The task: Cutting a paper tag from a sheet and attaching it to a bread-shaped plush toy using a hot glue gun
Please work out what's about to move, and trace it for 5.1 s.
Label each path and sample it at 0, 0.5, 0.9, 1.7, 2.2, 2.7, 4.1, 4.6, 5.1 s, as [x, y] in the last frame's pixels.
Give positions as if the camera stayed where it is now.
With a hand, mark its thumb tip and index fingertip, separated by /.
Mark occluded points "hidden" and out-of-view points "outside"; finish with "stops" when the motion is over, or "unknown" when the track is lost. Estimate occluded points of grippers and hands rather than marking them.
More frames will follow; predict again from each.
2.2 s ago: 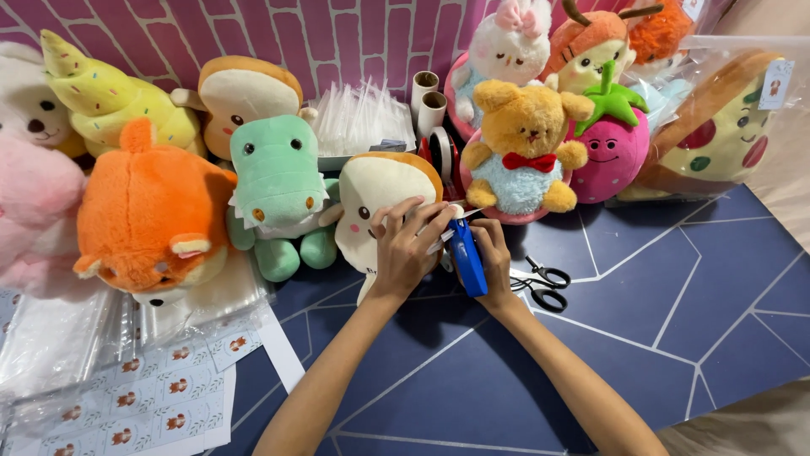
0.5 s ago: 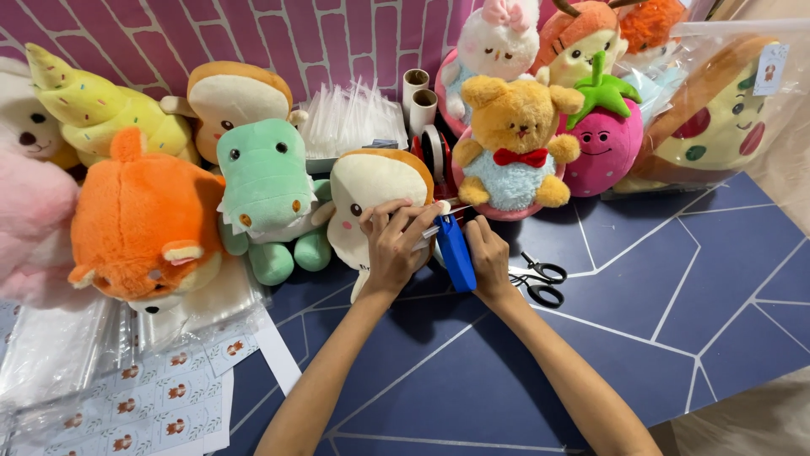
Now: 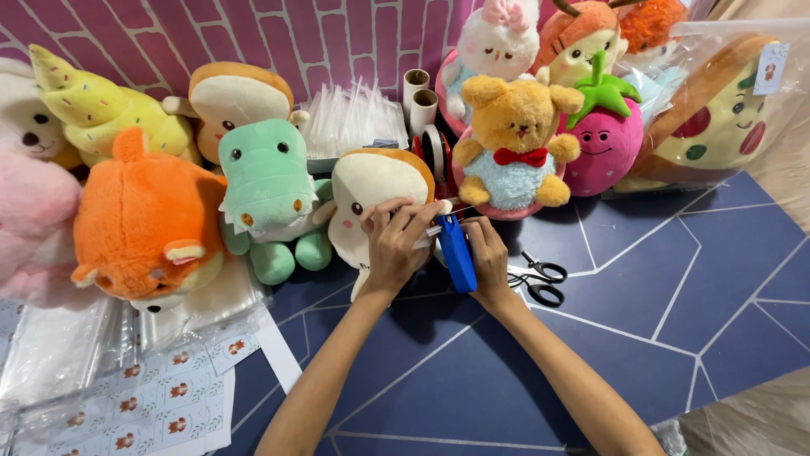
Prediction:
blue tagging gun: [457, 253] [467, 249] [461, 253] [458, 259] [463, 259] [460, 259] [499, 270] [567, 246] [545, 273]
small paper tag with bear print: [459, 210] hidden hidden hidden hidden hidden [435, 194] [441, 202] [442, 209]
left hand: [432, 212]/[447, 204] [432, 214]/[444, 200] [427, 210]/[440, 203] [426, 212]/[435, 208] [431, 216]/[439, 207] [430, 213]/[435, 208] [412, 188]/[415, 188] [419, 194]/[419, 181] [423, 202]/[421, 185]
right hand: [443, 238]/[458, 235] [448, 234]/[456, 235] [446, 238]/[455, 241] [441, 252]/[455, 252] [447, 249]/[455, 250] [442, 250]/[454, 249] [474, 249]/[480, 253] [526, 227]/[529, 234] [551, 266]/[545, 248]

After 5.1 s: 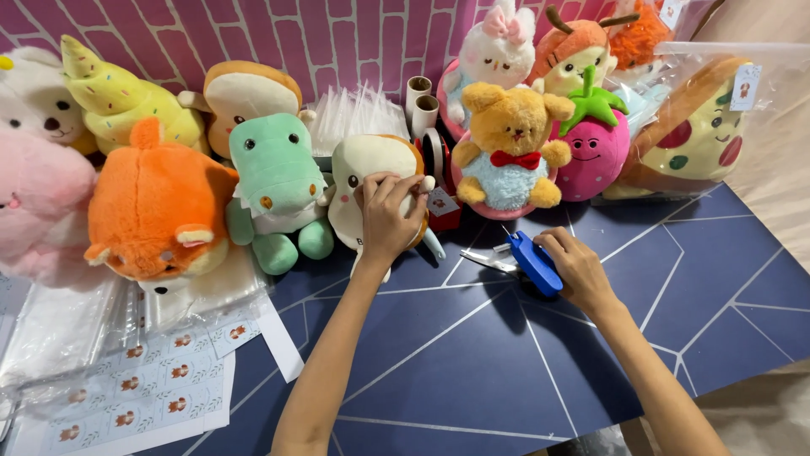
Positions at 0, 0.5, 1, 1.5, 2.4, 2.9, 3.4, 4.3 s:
blue tagging gun: [534, 262] [522, 260] [514, 262] [528, 263] stops
small paper tag with bear print: [440, 201] [442, 214] [441, 223] [441, 223] [436, 223] [437, 221] [437, 216] hidden
left hand: [422, 194]/[422, 179] [426, 205]/[429, 186] [439, 222]/[431, 201] [439, 222]/[433, 201] [424, 198]/[422, 195] [427, 196]/[423, 194] [401, 193]/[409, 180] [370, 235]/[333, 216]
right hand: [541, 261]/[536, 243] [510, 285]/[528, 243] [519, 300]/[518, 241] [481, 240]/[475, 209] [443, 221]/[450, 220] [444, 221]/[451, 217] [450, 213]/[464, 189] [412, 238]/[429, 218]

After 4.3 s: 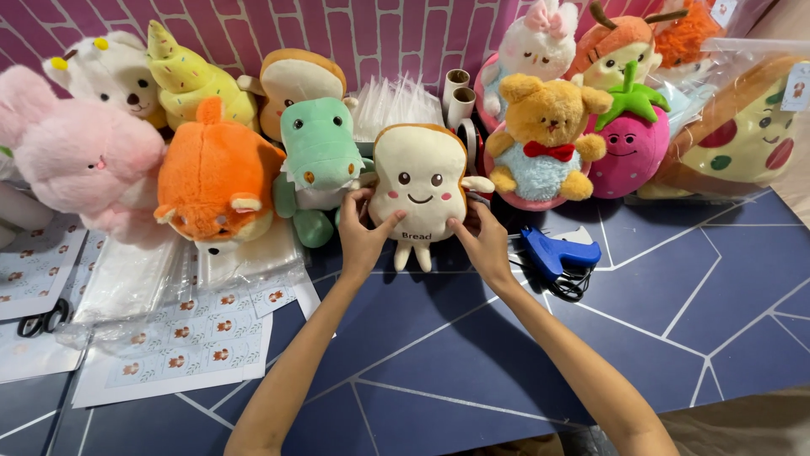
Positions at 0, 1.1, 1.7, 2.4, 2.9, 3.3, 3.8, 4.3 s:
bread-shaped plush toy: [419, 182] [408, 206] [408, 205] [407, 205] [406, 202] [403, 182] stops
small paper tag with bear print: hidden [465, 232] [449, 240] [456, 240] hidden hidden hidden [457, 213]
left hand: [406, 210]/[373, 191] [398, 238]/[365, 209] [398, 237]/[364, 206] [401, 235]/[363, 206] [397, 236]/[359, 205] [388, 205]/[353, 176] [384, 204]/[347, 181] [356, 224]/[343, 193]
right hand: [445, 216]/[462, 200] [473, 223]/[493, 182] [454, 221]/[466, 201] [443, 236]/[462, 201] [439, 226]/[454, 191] [433, 203]/[448, 172] [437, 203]/[455, 177] [477, 231]/[480, 213]

